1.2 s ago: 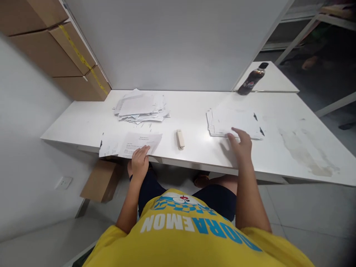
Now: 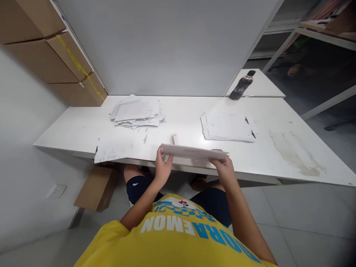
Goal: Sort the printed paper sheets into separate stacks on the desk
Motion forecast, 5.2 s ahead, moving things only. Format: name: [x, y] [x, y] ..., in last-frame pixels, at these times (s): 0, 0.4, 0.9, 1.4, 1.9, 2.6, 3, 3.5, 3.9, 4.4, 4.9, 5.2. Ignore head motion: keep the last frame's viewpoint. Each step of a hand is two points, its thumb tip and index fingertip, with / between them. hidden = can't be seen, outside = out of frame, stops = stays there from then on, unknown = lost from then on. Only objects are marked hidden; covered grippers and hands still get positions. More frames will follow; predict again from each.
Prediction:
white printed document with heading: [194, 154] [194, 172] [198, 167] [206, 162] [208, 162] [206, 166] [220, 159] [230, 132] [229, 131] [233, 125] stops
white sheet with black edge marks: [114, 149] [114, 149] [114, 149] [114, 149] [114, 149] [114, 149] [114, 149] [111, 152] [122, 141] [177, 153] [205, 138] [206, 142]
left hand: [171, 155]/[164, 145] [172, 169]/[171, 171] [184, 164]/[183, 167] [183, 163]/[184, 164] [187, 165]/[185, 167] [186, 170]/[185, 171] [196, 165]/[200, 166] [130, 155]/[127, 146] [118, 153]/[121, 146] [173, 170]/[181, 160] [138, 120]/[135, 113] [135, 119]/[131, 114]
right hand: [209, 157]/[210, 154] [212, 170]/[211, 164] [213, 153]/[210, 144] [188, 159]/[177, 148] [186, 159]/[175, 151] [194, 167]/[181, 160] [244, 162]/[229, 151] [228, 145]/[225, 138] [229, 143]/[224, 139] [190, 159]/[187, 156] [223, 144]/[219, 141] [224, 146]/[219, 143]

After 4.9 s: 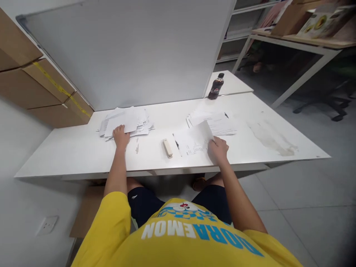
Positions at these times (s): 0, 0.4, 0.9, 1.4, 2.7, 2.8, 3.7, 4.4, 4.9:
blank white paper sheets: [122, 122] [122, 122] [198, 155] [212, 155] [197, 167] [196, 168] [195, 167] [182, 168] [293, 119]
left hand: [129, 132]/[125, 125] [125, 132]/[120, 127] [202, 173]/[217, 167] [199, 170]/[202, 153] [175, 169]/[169, 161] [175, 168]/[168, 160] [173, 169]/[168, 160] [162, 169]/[158, 163] [142, 126]/[142, 124]
right hand: [212, 142]/[207, 140] [212, 144]/[208, 141] [215, 165]/[211, 163] [228, 165]/[225, 163] [219, 172]/[215, 166] [223, 169]/[224, 160] [173, 163]/[164, 152] [175, 183]/[169, 166] [261, 151]/[273, 137]

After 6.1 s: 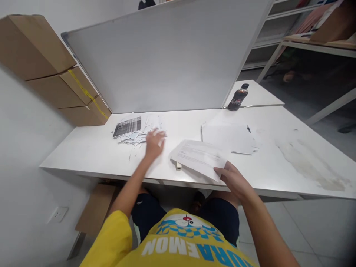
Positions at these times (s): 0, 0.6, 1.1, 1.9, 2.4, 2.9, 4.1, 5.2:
white sheet with text paragraphs: [200, 159] [204, 175] [202, 178] [203, 175] [168, 183] hidden hidden hidden
sheet with dark photo print: [127, 127] [128, 127] [128, 126] [127, 127] [194, 173] [229, 174] [237, 183] [204, 185]
left hand: [164, 141]/[165, 136] [140, 131]/[138, 128] [141, 131]/[136, 129] [137, 125]/[138, 128] [202, 200]/[209, 201] [190, 175]/[183, 156] [198, 179]/[203, 170] [176, 186]/[175, 192]
right hand: [212, 166]/[211, 159] [224, 184]/[222, 173] [224, 185]/[220, 172] [224, 182]/[220, 171] [218, 177]/[206, 172] [241, 174]/[237, 171] [256, 181]/[250, 177] [227, 196]/[223, 192]

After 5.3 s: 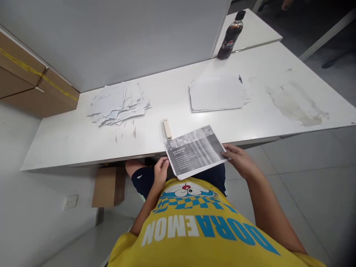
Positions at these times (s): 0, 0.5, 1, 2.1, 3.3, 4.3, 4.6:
sheet with dark photo print: [195, 151] [197, 148] [197, 149] [198, 154] [155, 140] [205, 92] [209, 92]
left hand: [169, 159]/[170, 161] [170, 154]/[170, 158] [172, 155]/[171, 155] [175, 155]/[173, 148] [155, 141]/[153, 132] [117, 108]/[116, 103] [117, 108]/[115, 102]
right hand: [219, 153]/[216, 149] [221, 153]/[216, 149] [222, 153]/[218, 149] [177, 138]/[167, 138] [188, 148]/[170, 137] [208, 112]/[201, 109] [208, 113]/[201, 109]

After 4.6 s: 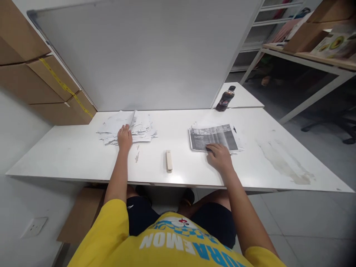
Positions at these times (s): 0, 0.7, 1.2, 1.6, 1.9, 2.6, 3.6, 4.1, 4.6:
sheet with dark photo print: [214, 138] [206, 136] [203, 139] [199, 139] [197, 141] [197, 141] [202, 137] [222, 139] [222, 139]
white sheets with small header: [132, 122] [137, 125] [133, 145] [148, 152] [149, 153] [149, 153] [150, 153] [156, 158] [203, 162]
left hand: [129, 131]/[129, 125] [130, 130]/[133, 128] [141, 151]/[147, 153] [145, 165]/[147, 162] [146, 164]/[148, 168] [151, 167]/[152, 161] [152, 167]/[153, 161] [161, 178]/[163, 166] [195, 182]/[195, 166]
right hand: [211, 152]/[204, 147] [212, 148]/[209, 140] [208, 151]/[203, 144] [207, 151]/[207, 141] [222, 148]/[228, 137] [229, 146]/[223, 143] [218, 143]/[213, 137] [222, 158]/[217, 155] [222, 167]/[221, 165]

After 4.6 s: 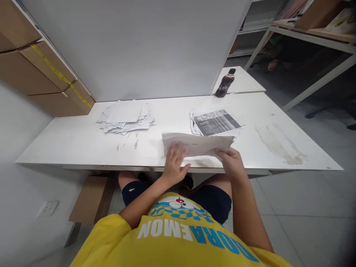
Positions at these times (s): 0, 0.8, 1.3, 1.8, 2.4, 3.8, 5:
white sheets with small header: [196, 145] [223, 161] [213, 166] [183, 174] [180, 162] [210, 124] [210, 124]
white sheet with faint print: hidden hidden hidden hidden hidden [134, 110] [186, 144]
left hand: [188, 164]/[188, 147] [192, 164]/[202, 162] [184, 166]/[189, 159] [152, 156]/[153, 149] [172, 147]/[174, 138] [140, 120]/[138, 118] [157, 139]/[158, 141]
right hand: [214, 148]/[214, 147] [237, 161]/[240, 159] [230, 160]/[231, 158] [205, 176]/[204, 171] [200, 165]/[198, 158] [222, 141]/[218, 144] [215, 147]/[214, 146]

